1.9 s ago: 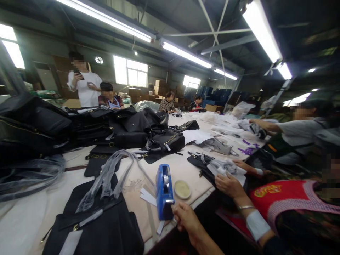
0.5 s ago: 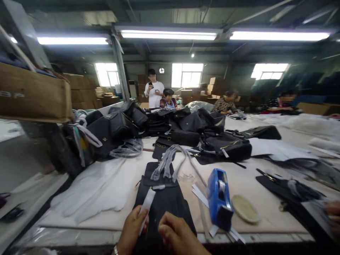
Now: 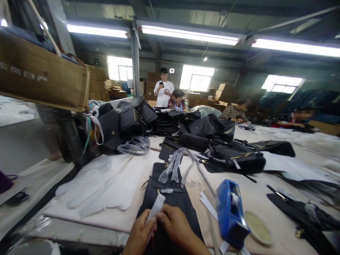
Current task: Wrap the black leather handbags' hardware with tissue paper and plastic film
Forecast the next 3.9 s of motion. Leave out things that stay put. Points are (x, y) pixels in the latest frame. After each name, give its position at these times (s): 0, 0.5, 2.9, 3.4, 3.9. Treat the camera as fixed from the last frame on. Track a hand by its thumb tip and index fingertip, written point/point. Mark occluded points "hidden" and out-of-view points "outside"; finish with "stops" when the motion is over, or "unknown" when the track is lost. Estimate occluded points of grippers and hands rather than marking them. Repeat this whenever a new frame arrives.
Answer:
flat black handbag with plastic-wrapped handles: (169, 205) (169, 205) (169, 205) (169, 205) (170, 214)

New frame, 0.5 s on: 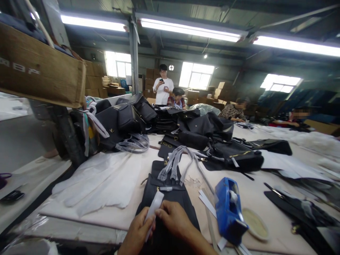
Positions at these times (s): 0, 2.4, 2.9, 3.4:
flat black handbag with plastic-wrapped handles: (167, 202) (167, 202) (167, 202) (169, 212)

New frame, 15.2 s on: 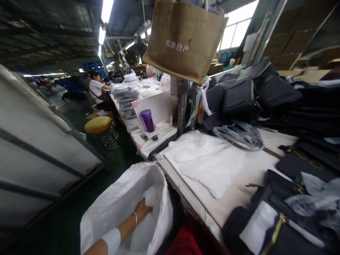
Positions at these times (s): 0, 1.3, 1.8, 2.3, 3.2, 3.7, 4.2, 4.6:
flat black handbag with plastic-wrapped handles: (284, 223) (284, 223) (257, 238) (323, 203) stops
bunch of white tissue sheets: (151, 202) (125, 188) (254, 252) hidden hidden hidden hidden outside
left hand: (156, 203)/(155, 201) (120, 193)/(116, 185) unknown

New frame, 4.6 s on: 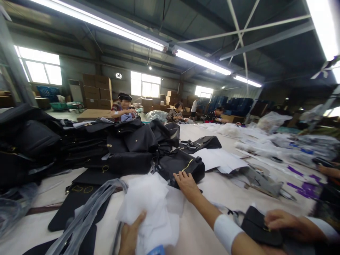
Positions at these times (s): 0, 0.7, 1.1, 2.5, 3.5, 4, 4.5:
black handbag with gold zipper: (182, 167) (184, 172) (194, 172) (181, 200) (185, 209) stops
bunch of white tissue sheets: (151, 211) (154, 209) (152, 209) hidden (135, 230) (139, 224) (139, 224)
right hand: (182, 181)/(176, 175) (194, 164)/(193, 165) (201, 159)/(202, 160) (166, 206)/(161, 207) (151, 224)/(136, 211) outside/(104, 250) outside

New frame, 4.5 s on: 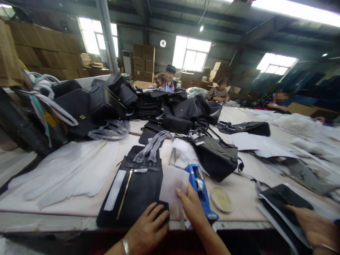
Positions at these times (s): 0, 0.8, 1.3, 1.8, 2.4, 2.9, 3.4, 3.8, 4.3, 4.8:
small white tissue square: (174, 186) (162, 190) (160, 194) (162, 193) (164, 194) (165, 190) (158, 188) (163, 190) (168, 191) (168, 194)
left hand: (161, 229)/(172, 227) (162, 200)/(165, 199) (164, 197)/(165, 192) (165, 200)/(167, 185) (162, 199)/(170, 191) (165, 193)/(165, 187) (163, 190)/(163, 191) (167, 191)/(171, 192) (172, 196)/(169, 185) (171, 197)/(169, 190)
right hand: (180, 188)/(178, 178) (165, 199)/(162, 190) (169, 197)/(172, 187) (166, 191)/(166, 188) (170, 185)/(170, 182) (170, 193)/(167, 186) (166, 197)/(164, 186) (169, 189)/(169, 186) (170, 185)/(170, 190) (173, 185)/(172, 189)

